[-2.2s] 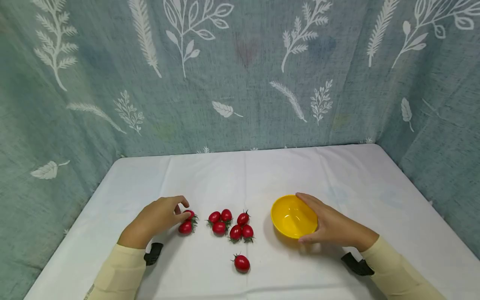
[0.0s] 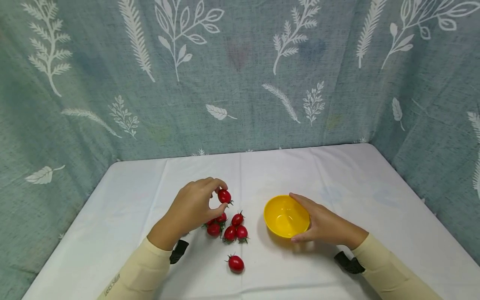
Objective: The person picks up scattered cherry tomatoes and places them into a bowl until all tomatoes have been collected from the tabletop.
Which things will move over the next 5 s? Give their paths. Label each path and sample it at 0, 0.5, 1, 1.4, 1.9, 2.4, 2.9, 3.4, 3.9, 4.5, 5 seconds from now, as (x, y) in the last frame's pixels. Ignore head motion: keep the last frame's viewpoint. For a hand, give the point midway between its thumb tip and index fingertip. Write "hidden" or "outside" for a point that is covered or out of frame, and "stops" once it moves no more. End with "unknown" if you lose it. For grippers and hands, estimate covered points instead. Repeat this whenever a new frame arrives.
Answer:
red cherry tomato: (224, 196) (251, 203) (271, 207) (290, 227) stops
red cherry tomato: (237, 220) (237, 220) (237, 220) (237, 220) (237, 220) (237, 220) (237, 220) (238, 218) (238, 216) (243, 211) (254, 205)
left hand: (217, 197) (243, 204) (261, 209) (265, 212) (248, 210) (234, 210) (231, 217) (231, 220) (232, 219) (237, 212) (248, 206)

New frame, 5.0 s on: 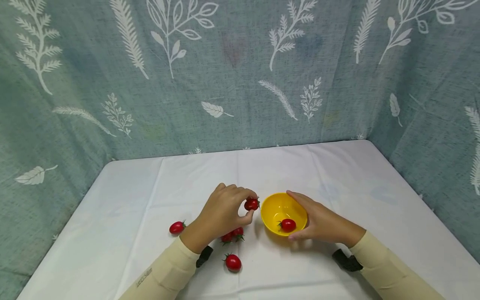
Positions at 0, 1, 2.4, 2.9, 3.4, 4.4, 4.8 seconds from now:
red cherry tomato: (251, 204) (276, 209) (275, 216) stops
left hand: (245, 205) (269, 211) (269, 212) (248, 212) (230, 220) (229, 232) (231, 233)

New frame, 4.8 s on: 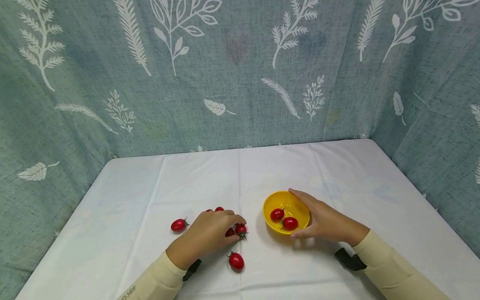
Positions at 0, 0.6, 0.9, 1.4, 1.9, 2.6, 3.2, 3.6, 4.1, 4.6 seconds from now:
red cherry tomato: (241, 229) (242, 231) (242, 229) (248, 220) (267, 212) (283, 214) (282, 213) (281, 214) stops
left hand: (233, 232) (234, 233) (234, 232) (240, 222) (260, 214) (274, 215) (275, 217) (273, 215) (261, 207) (231, 205)

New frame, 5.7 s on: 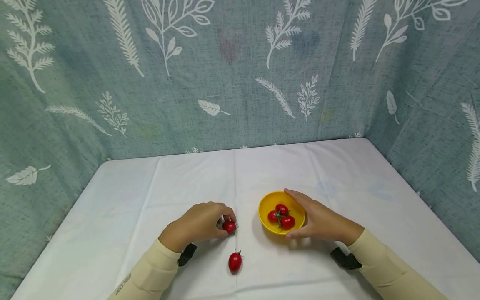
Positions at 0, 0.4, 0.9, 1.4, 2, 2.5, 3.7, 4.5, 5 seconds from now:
red cherry tomato: (229, 227) (231, 226) (235, 221) (236, 220) (242, 216) (260, 209) (275, 207) stops
left hand: (222, 229) (222, 228) (226, 224) (226, 224) (233, 220) (253, 212) (268, 209) stops

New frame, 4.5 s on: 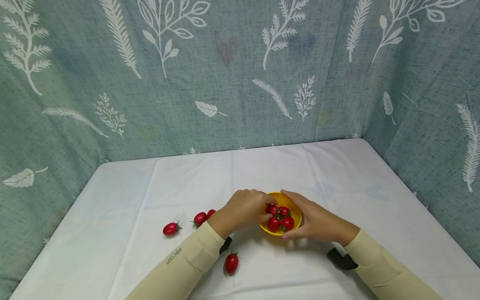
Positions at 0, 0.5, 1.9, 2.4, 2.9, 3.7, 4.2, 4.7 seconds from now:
left hand: (264, 212) (261, 209) (206, 211) (203, 216) (206, 216) (207, 216) (207, 218) (211, 214)

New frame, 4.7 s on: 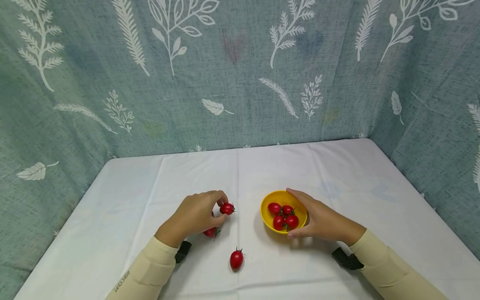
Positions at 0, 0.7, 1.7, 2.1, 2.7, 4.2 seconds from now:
red cherry tomato: (227, 208) (247, 206) (279, 212) (287, 212) stops
left hand: (217, 211) (236, 209) (268, 213) (273, 212) (272, 212) (195, 216)

